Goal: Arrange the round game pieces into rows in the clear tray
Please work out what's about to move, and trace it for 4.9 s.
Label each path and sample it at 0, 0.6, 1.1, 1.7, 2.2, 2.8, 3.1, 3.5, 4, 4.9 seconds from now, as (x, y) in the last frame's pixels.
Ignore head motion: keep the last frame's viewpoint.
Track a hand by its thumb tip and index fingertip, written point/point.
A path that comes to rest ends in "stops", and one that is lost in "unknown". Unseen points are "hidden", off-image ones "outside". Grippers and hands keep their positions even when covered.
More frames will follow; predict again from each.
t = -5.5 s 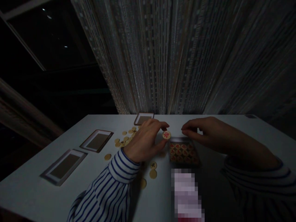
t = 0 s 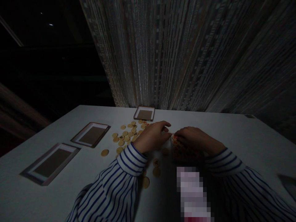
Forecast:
left hand: (171, 134)/(171, 126) (171, 134)/(171, 126) (171, 134)/(171, 126) (170, 133)/(170, 125) (165, 127)/(164, 122) (156, 118)/(157, 116) (155, 117)/(156, 115) (155, 117)/(156, 114) (155, 117)/(155, 114) (152, 128)/(151, 127)
right hand: (179, 138)/(175, 137) (178, 138)/(175, 138) (177, 139)/(175, 139) (179, 136)/(176, 137) (182, 130)/(181, 132) (185, 122)/(183, 124) (179, 117)/(177, 119) (174, 116)/(172, 116) (175, 118)/(172, 116) (169, 122)/(168, 121)

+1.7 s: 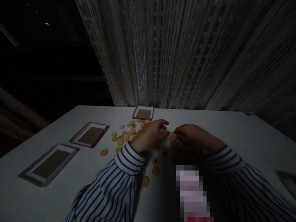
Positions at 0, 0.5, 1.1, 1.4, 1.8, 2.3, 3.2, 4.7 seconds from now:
left hand: (169, 132)/(168, 124) (163, 125)/(163, 121) (155, 117)/(156, 115) (153, 116)/(154, 114) (153, 116)/(154, 113) (153, 116)/(153, 113) (151, 127)/(150, 126) (152, 130)/(151, 129)
right hand: (178, 135)/(175, 135) (181, 129)/(180, 130) (183, 120)/(181, 122) (178, 116)/(175, 117) (173, 114)/(170, 115) (174, 116)/(171, 114) (168, 120)/(166, 120) (167, 121)/(166, 121)

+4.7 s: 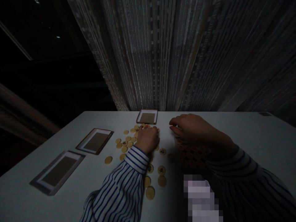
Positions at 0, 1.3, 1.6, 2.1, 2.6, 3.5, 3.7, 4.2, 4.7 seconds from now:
round wooden game piece with red character: hidden (160, 127) (162, 126) (164, 125) (172, 128) (185, 135) (186, 132) (187, 134) (187, 136)
left hand: (157, 136)/(155, 134) (160, 129)/(159, 125) (162, 126)/(161, 123) (164, 126)/(163, 122) (172, 130)/(171, 124) (185, 138)/(184, 132) (186, 136)/(182, 128) (185, 132)/(186, 132) (186, 134)/(188, 134)
right hand: (172, 127)/(171, 126) (173, 127)/(172, 126) (173, 126)/(173, 127) (177, 124)/(175, 126) (186, 130)/(183, 131) (188, 135)/(188, 135) (189, 134)/(188, 134) (192, 132)/(187, 134) (191, 133)/(186, 135)

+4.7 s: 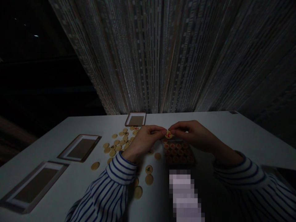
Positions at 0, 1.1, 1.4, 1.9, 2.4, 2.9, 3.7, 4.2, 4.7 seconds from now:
round wooden game piece with red character: (169, 134) (166, 130) (167, 131) (168, 132) (170, 133) (172, 136) (172, 138) stops
left hand: (167, 132)/(169, 133) (165, 129)/(166, 127) (165, 130)/(166, 130) (165, 131)/(166, 130) (164, 137)/(165, 132) (168, 159)/(168, 138) (168, 164)/(169, 144) stops
right hand: (171, 131)/(167, 134) (169, 135)/(165, 128) (168, 135)/(165, 129) (170, 135)/(166, 129) (172, 136)/(170, 132) (172, 137)/(171, 135) (173, 139)/(173, 139) stops

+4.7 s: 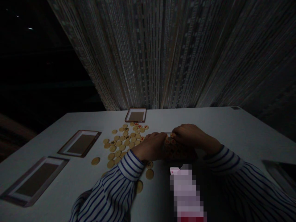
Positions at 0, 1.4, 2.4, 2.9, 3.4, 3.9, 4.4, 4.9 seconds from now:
left hand: (169, 159)/(168, 139) (168, 158)/(168, 139) (168, 158)/(169, 139) (169, 158)/(168, 138) (168, 158)/(169, 138) (169, 158)/(169, 138) (169, 157)/(169, 138) (164, 146)/(163, 131)
right hand: (174, 135)/(175, 136) (174, 136)/(175, 137) (177, 136)/(175, 137) (176, 137)/(174, 138) (176, 137)/(175, 138) (175, 137)/(175, 138) (176, 136)/(174, 136) (178, 128)/(179, 131)

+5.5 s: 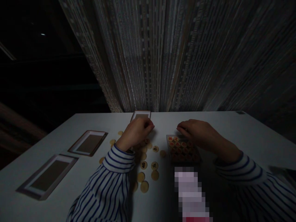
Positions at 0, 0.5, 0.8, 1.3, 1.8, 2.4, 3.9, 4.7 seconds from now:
round wooden game piece with red character: hidden hidden hidden hidden hidden hidden (155, 127) (165, 133)
left hand: (153, 126)/(153, 128) (146, 132)/(149, 130) (145, 138)/(149, 134) (146, 141)/(150, 141) (147, 141)/(149, 141) (147, 141)/(149, 141) (155, 128)/(157, 125) (165, 136)/(167, 130)
right hand: (180, 128)/(179, 130) (169, 126)/(167, 125) (164, 128)/(162, 128) (163, 132)/(163, 131) (163, 133)/(162, 131) (164, 132)/(162, 130) (168, 130)/(167, 130) (182, 128)/(180, 127)

